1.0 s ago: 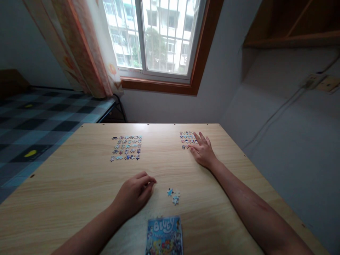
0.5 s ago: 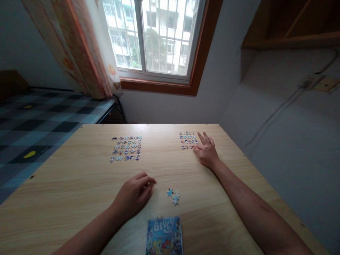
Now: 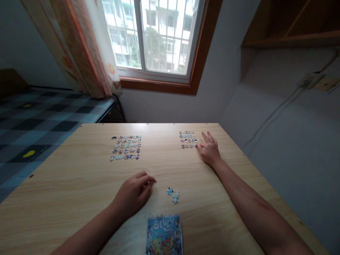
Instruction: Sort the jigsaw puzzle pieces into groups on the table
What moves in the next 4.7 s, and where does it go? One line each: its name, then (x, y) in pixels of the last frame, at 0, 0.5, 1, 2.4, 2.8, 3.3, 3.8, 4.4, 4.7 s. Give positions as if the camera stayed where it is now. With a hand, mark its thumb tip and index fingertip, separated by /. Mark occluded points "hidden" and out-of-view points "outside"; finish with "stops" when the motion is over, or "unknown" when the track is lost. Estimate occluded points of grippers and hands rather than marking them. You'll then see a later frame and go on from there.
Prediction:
pale yellowish puzzle piece: (178, 193) (178, 192) (178, 193) (202, 151) (202, 148) (199, 145) stops
dark blue puzzle piece: hidden hidden hidden hidden hidden hidden hidden (156, 184) (163, 178)
left hand: (150, 184)/(155, 186) (151, 195)/(158, 196) (150, 219)/(154, 214) (154, 188)/(155, 192) (153, 188)/(155, 192) (153, 187)/(155, 192) (153, 187)/(154, 193) (146, 187)/(153, 189) (147, 186)/(158, 183)
right hand: (198, 145)/(197, 147) (180, 191)/(177, 192) (183, 195)/(176, 195) (204, 152)/(204, 152) (204, 148)/(202, 150) (201, 146)/(198, 146) (203, 145)/(200, 144) (178, 170)/(174, 172) (167, 181)/(164, 180)

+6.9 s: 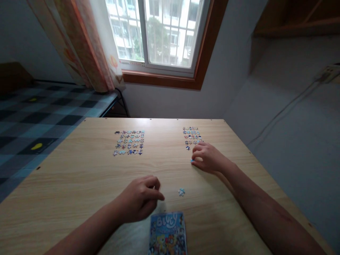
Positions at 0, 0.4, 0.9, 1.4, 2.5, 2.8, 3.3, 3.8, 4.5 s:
blue puzzle piece with black tab: (192, 161) (194, 149) stops
tan multicolored puzzle piece: (161, 211) (163, 210) (163, 197) (162, 197) (163, 186) (186, 157) (200, 149) (197, 148) hidden
left hand: (154, 200)/(165, 204) (160, 206)/(165, 212) (162, 195)/(162, 202) (158, 201)/(166, 197) (160, 186)/(159, 189) (158, 184)/(159, 186) stops
right hand: (192, 163)/(194, 163) (196, 150)/(194, 153) (194, 148)/(192, 150) (196, 147)/(193, 147) (167, 187)/(166, 190) (189, 157)/(187, 160) (201, 150)/(202, 152) (199, 149)/(198, 150) (193, 157)/(191, 159)

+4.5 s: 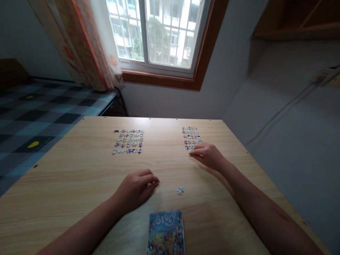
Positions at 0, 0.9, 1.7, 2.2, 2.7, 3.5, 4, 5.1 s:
light blue puzzle piece: (181, 191) (203, 150) (199, 147) stops
left hand: (156, 182)/(158, 187) (156, 182)/(158, 186) (155, 182)/(157, 186) (154, 181)/(156, 186) (154, 181)/(156, 186) (153, 184)/(156, 187) (154, 182)/(155, 184) (157, 185)/(151, 189)
right hand: (192, 157)/(190, 159) (205, 150)/(202, 152) (204, 146)/(200, 145) (201, 148)/(198, 147) (205, 144)/(201, 141) (201, 147)/(198, 145) (200, 150)/(199, 145) (180, 181)/(172, 168)

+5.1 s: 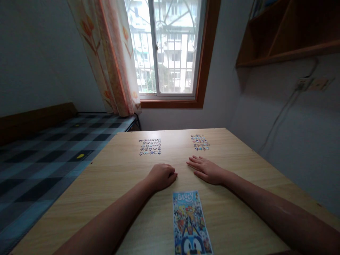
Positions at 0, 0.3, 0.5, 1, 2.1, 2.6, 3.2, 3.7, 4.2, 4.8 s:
sky blue puzzle piece: hidden hidden hidden hidden hidden hidden hidden hidden (162, 142) (183, 159)
left hand: (176, 175)/(171, 180) (175, 175)/(170, 180) (175, 176)/(170, 181) (174, 178)/(170, 183) (165, 159)/(163, 164) (148, 145)/(147, 146) (150, 146)/(147, 147) (151, 147)/(148, 146) (163, 142)/(160, 144) (180, 154)/(181, 155)
right hand: (194, 173)/(186, 163) (194, 173)/(186, 164) (194, 174)/(187, 165) (194, 177)/(187, 167) (190, 174)/(184, 166) (187, 170)/(184, 165) (187, 171)/(183, 165) (187, 171)/(183, 166) (188, 168)/(183, 165) (191, 163)/(186, 162)

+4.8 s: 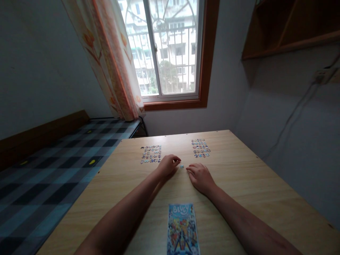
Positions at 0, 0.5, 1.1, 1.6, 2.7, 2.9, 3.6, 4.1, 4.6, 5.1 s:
blue and white puzzle piece: hidden hidden hidden (152, 149) (170, 155) (182, 167) (183, 171) (182, 168) (182, 168) (183, 165)
left hand: (180, 162)/(181, 162) (178, 167)/(181, 166) (149, 148)/(150, 147) (152, 150)/(152, 148) (169, 156)/(170, 156) (181, 169)/(184, 167) (181, 173)/(182, 171) (181, 171)/(182, 170) (181, 168)/(182, 169) (182, 168)/(183, 170)
right hand: (189, 172)/(185, 170) (186, 175)/(184, 167) (187, 176)/(184, 165) (187, 176)/(184, 165) (187, 175)/(184, 165) (188, 175)/(185, 164) (191, 167)/(186, 163) (188, 167)/(183, 166) stops

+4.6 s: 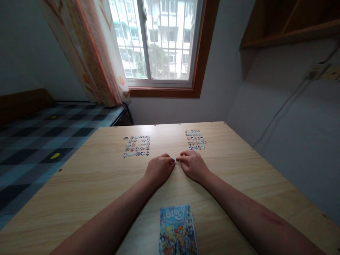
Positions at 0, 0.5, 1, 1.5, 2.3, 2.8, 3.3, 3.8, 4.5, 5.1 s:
small colorful puzzle piece: hidden hidden hidden hidden hidden hidden hidden (143, 142) (143, 139) (174, 161)
left hand: (174, 163)/(175, 164) (175, 163)/(175, 165) (176, 162)/(175, 164) (174, 162)/(176, 162) (173, 165)/(175, 165) (170, 161)/(172, 161) (138, 140)/(137, 142) (143, 141)/(139, 141) (145, 139)/(141, 139) (173, 160)/(176, 161)

